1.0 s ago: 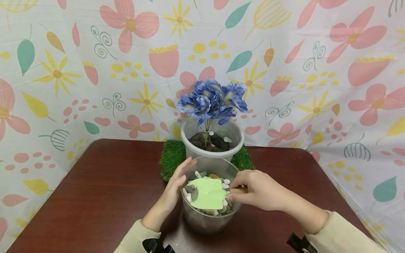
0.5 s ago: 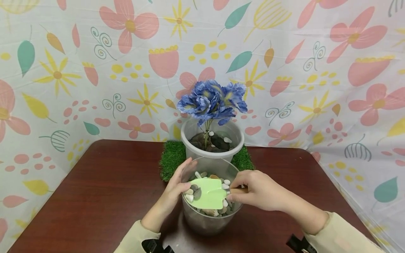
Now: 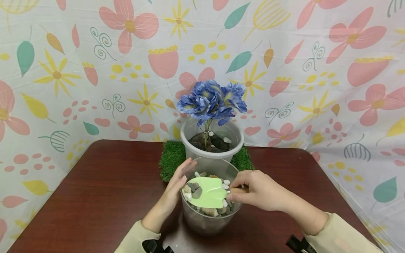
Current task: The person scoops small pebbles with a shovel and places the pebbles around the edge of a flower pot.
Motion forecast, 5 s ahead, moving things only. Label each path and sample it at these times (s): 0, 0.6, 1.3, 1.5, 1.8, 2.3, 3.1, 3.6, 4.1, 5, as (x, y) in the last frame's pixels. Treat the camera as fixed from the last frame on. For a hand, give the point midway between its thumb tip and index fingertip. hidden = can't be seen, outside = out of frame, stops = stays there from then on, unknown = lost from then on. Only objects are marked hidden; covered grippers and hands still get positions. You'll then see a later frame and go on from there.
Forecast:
green shovel with wooden handle: (215, 193) (220, 186) (223, 177) (223, 175) (223, 171) (223, 165) (224, 154) (224, 148) (223, 146) (222, 143)
scoop of gray and white pebbles: (193, 190) (199, 182) (203, 171) (204, 169) (204, 166) (204, 158) (206, 147) (206, 142) (206, 139) (206, 136)
right hand: (236, 197) (242, 191) (245, 183) (244, 182) (245, 178) (244, 171) (244, 161) (243, 155) (242, 153) (241, 151)

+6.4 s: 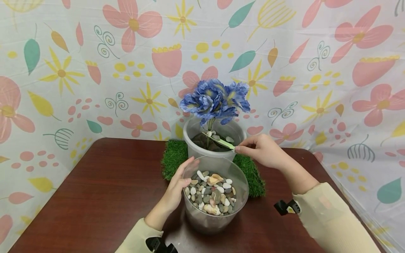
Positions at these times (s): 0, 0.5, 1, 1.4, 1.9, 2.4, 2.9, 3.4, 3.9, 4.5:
green shovel with wooden handle: (225, 144) (227, 140) (230, 140) (232, 142) (227, 150) (229, 151) (228, 157) (226, 174) (232, 172) (224, 177)
right hand: (243, 150) (246, 148) (248, 150) (250, 155) (248, 164) (253, 166) (257, 169) (261, 170) (263, 171) (250, 180)

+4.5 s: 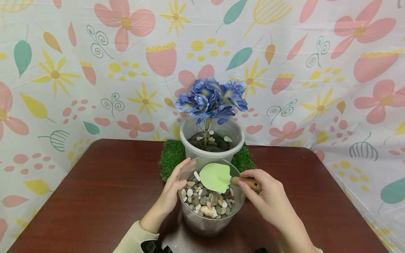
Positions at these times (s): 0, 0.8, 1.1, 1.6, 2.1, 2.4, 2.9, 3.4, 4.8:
green shovel with wooden handle: (220, 179) (215, 180) (212, 183) (210, 195) (223, 184) (231, 185) (209, 185) (216, 181) (213, 196)
right hand: (247, 181) (239, 186) (236, 188) (237, 202) (249, 188) (258, 186) (235, 189) (238, 180) (238, 196)

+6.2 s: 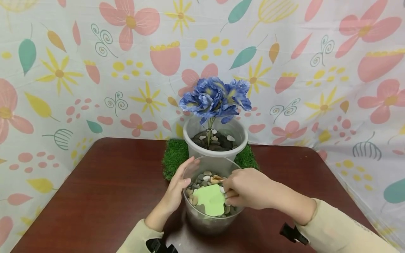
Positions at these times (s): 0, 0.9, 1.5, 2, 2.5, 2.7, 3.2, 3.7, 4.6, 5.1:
green shovel with wooden handle: (214, 200) (218, 193) (219, 191) (223, 187) (226, 183) (227, 181) (229, 175) (232, 169) (235, 161) (236, 160)
scoop of tan, white and gray pebbles: (196, 201) (196, 194) (198, 191) (202, 186) (205, 181) (205, 179) (208, 172) (211, 164) (214, 156) (216, 155)
right hand: (241, 197) (241, 197) (242, 195) (246, 192) (248, 188) (249, 186) (251, 181) (253, 175) (255, 168) (256, 167)

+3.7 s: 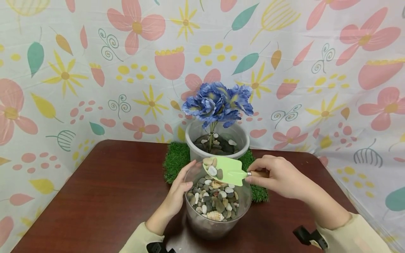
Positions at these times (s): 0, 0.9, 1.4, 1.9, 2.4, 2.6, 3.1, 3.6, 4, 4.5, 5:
green shovel with wooden handle: (234, 172) (237, 165) (238, 164) (238, 162) (239, 157) (240, 152) (241, 144) (239, 139) (235, 138) (232, 136) (229, 134)
scoop of tan, white and gray pebbles: (213, 167) (216, 159) (218, 158) (219, 157) (220, 152) (221, 147) (222, 138) (221, 136) (217, 135) (215, 137) hidden
right hand: (255, 179) (257, 172) (258, 171) (258, 170) (259, 164) (260, 160) (261, 151) (260, 147) (256, 145) (254, 141) (252, 139)

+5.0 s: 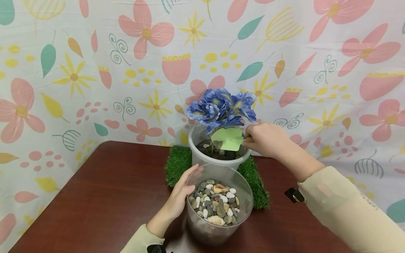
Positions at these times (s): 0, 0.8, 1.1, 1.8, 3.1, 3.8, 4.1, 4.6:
green shovel with wooden handle: (232, 139) (232, 141) (232, 142) (234, 146) (231, 186) (230, 194) (239, 192) (241, 196)
right hand: (254, 144) (255, 148) (255, 150) (259, 155) (254, 194) (254, 200) (263, 197) (268, 191)

